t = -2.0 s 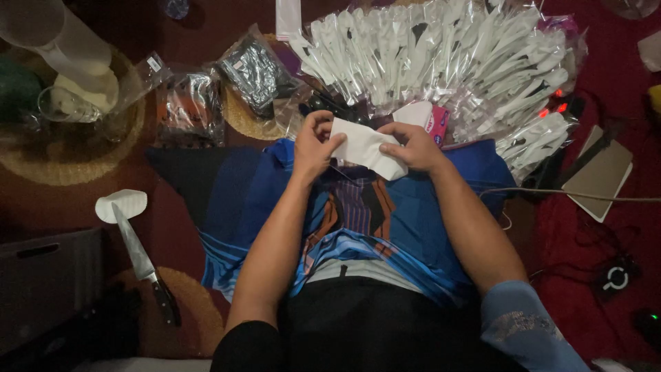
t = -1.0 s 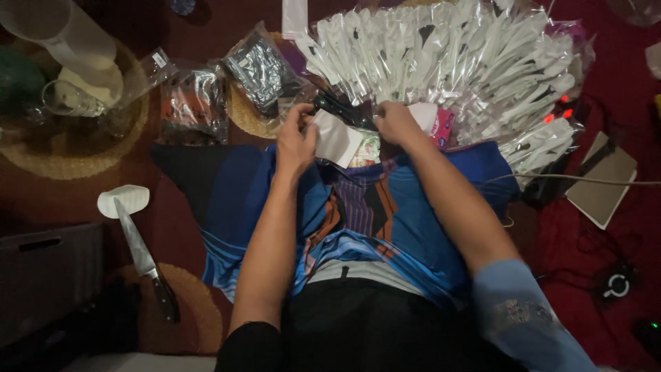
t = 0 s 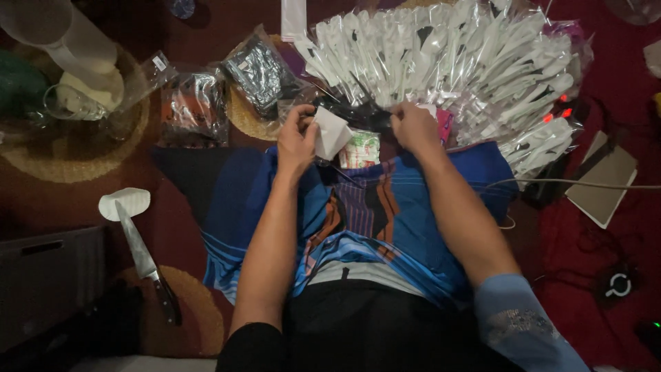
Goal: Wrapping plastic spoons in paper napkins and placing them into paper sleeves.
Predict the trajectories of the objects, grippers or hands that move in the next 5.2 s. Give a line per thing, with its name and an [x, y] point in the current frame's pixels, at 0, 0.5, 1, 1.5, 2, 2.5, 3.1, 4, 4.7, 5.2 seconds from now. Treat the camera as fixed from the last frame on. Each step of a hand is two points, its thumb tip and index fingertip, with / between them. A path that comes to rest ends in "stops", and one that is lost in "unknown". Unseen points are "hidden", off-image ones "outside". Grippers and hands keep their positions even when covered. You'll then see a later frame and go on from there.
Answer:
white paper napkin: [332, 133] [329, 133] [333, 132] [340, 140] [341, 142] [342, 144] [344, 150] [348, 140] [350, 130] [350, 138]
black plastic spoon: [374, 115] [391, 107] [365, 128] [345, 154] [345, 153] [345, 152] [346, 151] [361, 152] stops
left hand: [314, 126]/[313, 109] [316, 124]/[314, 107] [328, 128]/[328, 122] [339, 131]/[339, 126] [337, 130]/[339, 126] [336, 130]/[337, 126] [335, 130]/[336, 127] [332, 125]/[335, 117] [348, 139]/[348, 124] [351, 145]/[349, 133]
right hand: [394, 117]/[395, 114] [422, 101]/[422, 92] [367, 130]/[373, 113] [342, 146]/[347, 139] [343, 151]/[348, 144] [347, 149]/[350, 141] [345, 150]/[348, 140] [358, 134]/[360, 117] [354, 137]/[368, 142] [353, 138]/[371, 143]

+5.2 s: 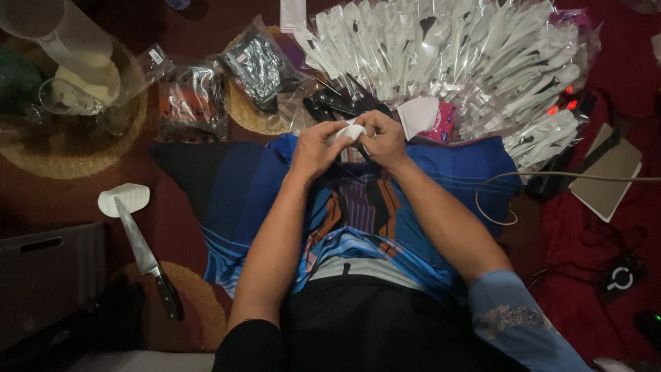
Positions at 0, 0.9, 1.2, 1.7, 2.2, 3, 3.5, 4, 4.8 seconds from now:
white paper napkin: [350, 132] [346, 133] [344, 133] [344, 132] [338, 126] [336, 122] [343, 125] [347, 119] [346, 125]
black plastic spoon: [362, 151] [349, 151] [347, 150] [350, 151] [347, 148] [345, 146] [347, 148] [347, 142] [354, 149]
left hand: [351, 140]/[350, 127] [343, 139]/[345, 127] [342, 139]/[343, 124] [347, 139]/[342, 124] [340, 132]/[333, 118] [346, 132]/[336, 116] [350, 136]/[343, 120] [341, 125]/[345, 121] [342, 134]/[343, 126]
right hand: [353, 133]/[372, 138] [364, 129]/[365, 132] [348, 141]/[357, 121] [368, 123]/[366, 126] [358, 133]/[363, 132] [352, 130]/[350, 127] [352, 125]/[351, 132] [352, 126]/[352, 132] [358, 125]/[352, 97]

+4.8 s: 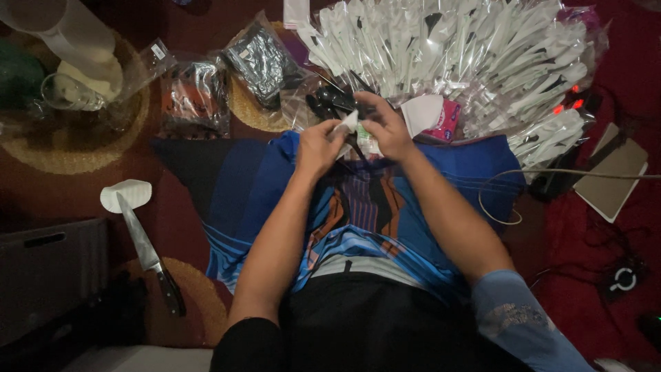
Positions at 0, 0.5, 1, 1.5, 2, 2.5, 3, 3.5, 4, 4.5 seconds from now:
white paper napkin: [349, 123] [349, 132] [350, 130] [340, 135] [341, 129] [342, 129] [345, 128] [352, 116] [354, 117] [358, 115]
left hand: [345, 132]/[346, 124] [340, 138]/[342, 126] [341, 141]/[345, 127] [340, 135]/[339, 123] [344, 136]/[344, 122] [346, 135]/[348, 121] [348, 136]/[348, 121] [344, 126]/[341, 121] [357, 133]/[359, 123] [350, 141]/[366, 119]
right hand: [361, 123]/[356, 94] [363, 133]/[362, 131] [353, 133]/[356, 110] [348, 133]/[349, 131] [349, 131]/[347, 129] [352, 129]/[357, 125] [352, 129]/[352, 121] [362, 117]/[365, 111] [358, 123]/[359, 116] [364, 123]/[366, 110]

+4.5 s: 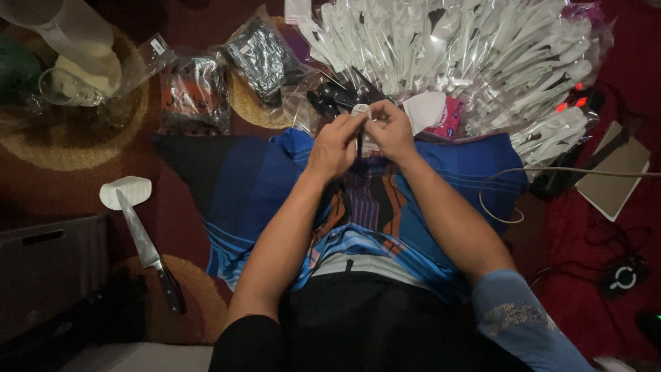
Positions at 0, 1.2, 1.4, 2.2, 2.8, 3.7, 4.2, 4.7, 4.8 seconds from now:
white paper napkin: [360, 111] [374, 116] [375, 117] [383, 112] [379, 108] [384, 112] [378, 113] stops
black plastic spoon: [359, 143] [376, 127] [376, 128] [384, 120] [384, 116] [388, 118] stops
left hand: [352, 137]/[368, 115] [361, 136]/[354, 133] [361, 138]/[356, 136] [364, 142]/[365, 134] [357, 129]/[358, 118] [368, 133]/[360, 139] [353, 126]/[350, 124] stops
right hand: [366, 119]/[368, 106] [386, 97]/[396, 95] [388, 92]/[397, 90] [403, 88]/[412, 89] [412, 82]/[420, 87] [405, 90]/[412, 93] stops

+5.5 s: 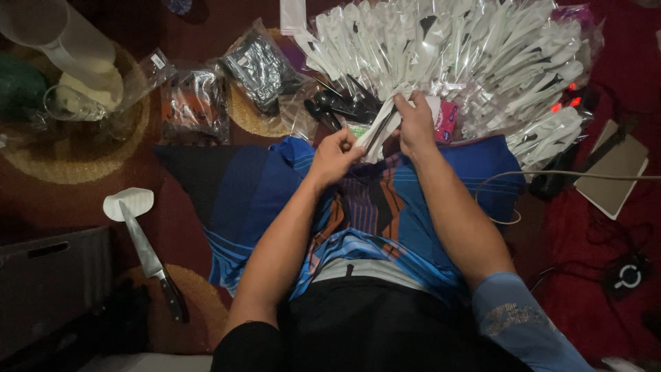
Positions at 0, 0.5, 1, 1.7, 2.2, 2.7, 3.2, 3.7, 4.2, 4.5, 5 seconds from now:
black plastic spoon: [383, 126] [387, 122] [386, 120] [387, 110] stops
left hand: [363, 150]/[358, 149] [366, 145]/[365, 151] [362, 146]/[353, 150] [351, 137]/[354, 131] [359, 137]/[356, 131] [368, 148]/[355, 132] [360, 134]/[358, 132] [350, 130]/[352, 132] [359, 139]/[365, 131] [369, 146]/[363, 134] [353, 129]/[356, 129]

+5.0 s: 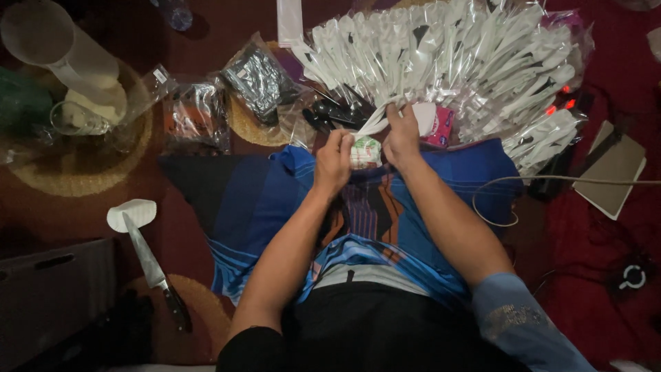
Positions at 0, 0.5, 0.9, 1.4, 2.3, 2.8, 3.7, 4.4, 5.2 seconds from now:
white paper napkin: [372, 123] [368, 125] [372, 122] [376, 122] [383, 119] [384, 119] [376, 124] [267, 71] [273, 72]
black plastic spoon: [381, 117] [379, 117] [380, 116] [383, 117] [391, 112] [392, 112] [382, 118] [263, 71] [271, 78]
left hand: [349, 136]/[351, 137] [349, 143]/[351, 137] [353, 142]/[351, 145] [355, 139]/[358, 156] [358, 146]/[354, 140] [362, 149]/[359, 142] [362, 151]/[367, 152] [278, 116]/[288, 114] [284, 119]/[291, 117]
right hand: [392, 104]/[394, 95] [392, 103]/[393, 97] [395, 102]/[397, 100] [392, 101]/[395, 98] [405, 96]/[407, 90] [403, 97]/[406, 92] [387, 102]/[391, 100] [367, 128]/[369, 118] [299, 143]/[297, 139]

